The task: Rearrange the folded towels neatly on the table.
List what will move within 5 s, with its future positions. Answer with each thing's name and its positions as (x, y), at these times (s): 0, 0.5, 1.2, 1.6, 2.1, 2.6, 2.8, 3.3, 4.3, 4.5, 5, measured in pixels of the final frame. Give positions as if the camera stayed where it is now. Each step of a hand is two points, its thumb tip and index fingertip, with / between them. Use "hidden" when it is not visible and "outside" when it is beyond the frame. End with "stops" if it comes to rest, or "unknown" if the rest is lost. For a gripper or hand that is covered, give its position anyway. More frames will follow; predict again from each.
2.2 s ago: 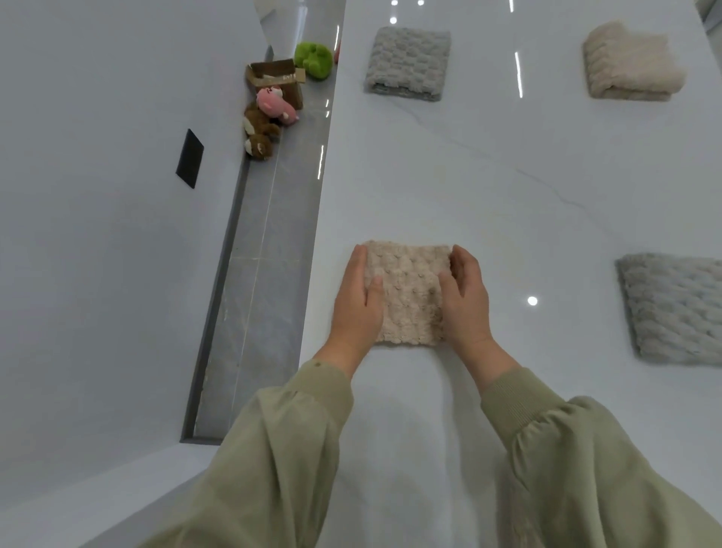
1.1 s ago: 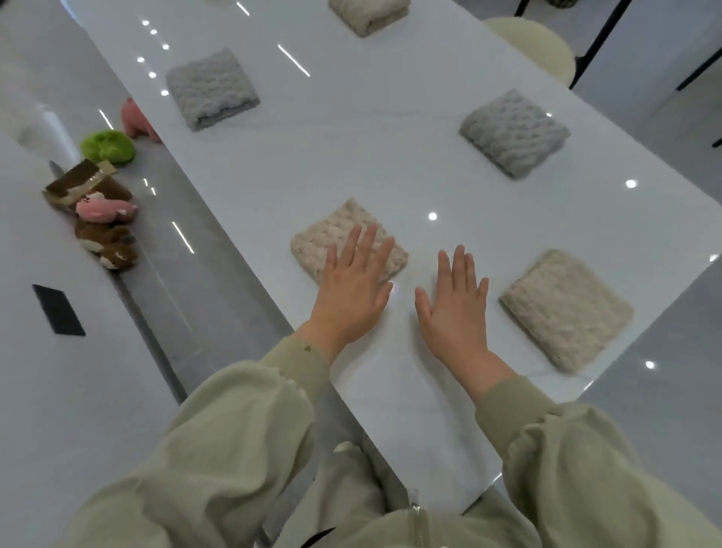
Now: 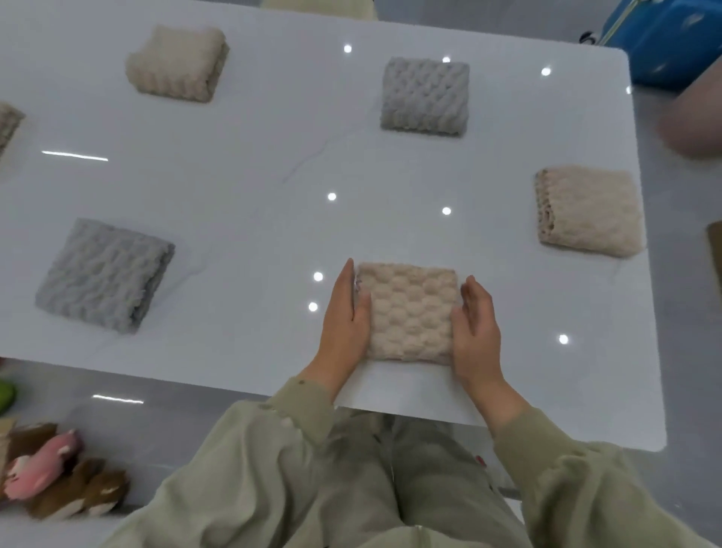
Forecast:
left hand: (365, 290)/(350, 261) (370, 284)/(357, 256) (374, 287)/(359, 248) (313, 278)/(305, 235) (107, 255)/(120, 216) (62, 253)/(64, 226) (56, 255)/(56, 227) (63, 254)/(63, 224) (23, 273)/(18, 252) (21, 318)/(5, 309) (51, 304)/(31, 314)
right hand: (453, 306)/(468, 279) (450, 304)/(465, 279) (450, 288)/(467, 258) (357, 267)/(372, 224) (167, 269)/(198, 241) (115, 267)/(149, 240) (124, 264)/(160, 241) (114, 267)/(146, 243) (146, 227)/(158, 201) (117, 211)/(119, 195) (77, 230)/(75, 223)

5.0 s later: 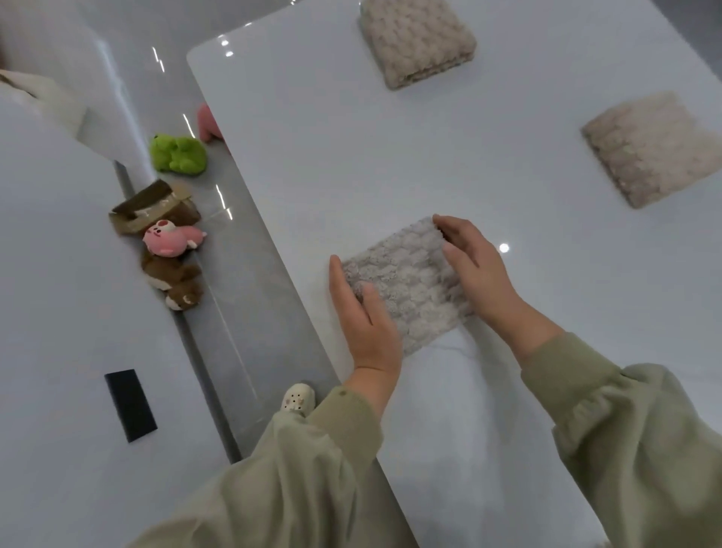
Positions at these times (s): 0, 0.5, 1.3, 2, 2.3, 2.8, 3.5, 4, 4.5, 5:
gray folded towel: (408, 285) (406, 285) (418, 269) stops
beige folded towel: (417, 38) (417, 38) (417, 38) (417, 38) (417, 38) (418, 45) (413, 29) (413, 27) (405, 6) (405, 6)
left hand: (363, 283)/(333, 258) (375, 282)/(341, 255) (265, 165)/(276, 107) (326, 62)/(348, 19) outside outside outside outside outside (325, 9)/(364, 13)
right hand: (441, 243)/(433, 219) (436, 244)/(427, 222) (290, 163)/(337, 133) (366, 72)/(411, 65) (433, 47)/(464, 56) (454, 32)/(483, 36) (444, 20)/(476, 31) (441, 23)/(476, 34) (368, 37)/(408, 48) (321, 50)/(348, 74)

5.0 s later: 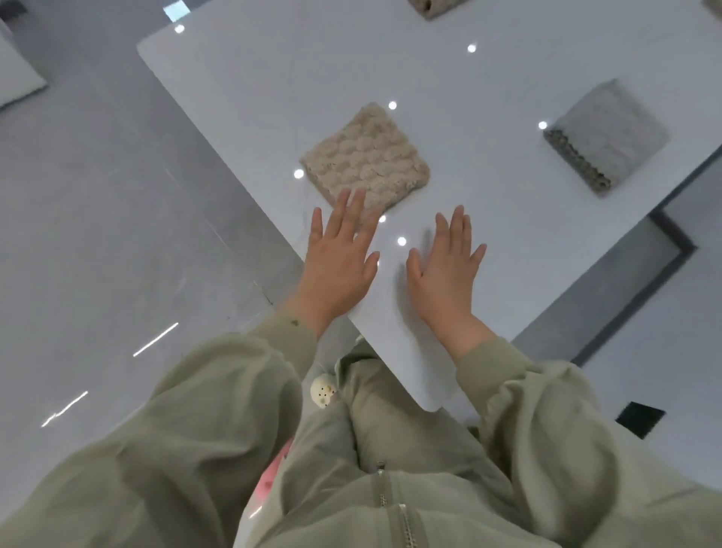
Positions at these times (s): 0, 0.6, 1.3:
left hand: (374, 251)/(373, 208) (403, 131)/(411, 95) (359, 120)/(376, 102)
right hand: (417, 248)/(441, 215) (432, 188)/(464, 167) (403, 160)/(433, 166)

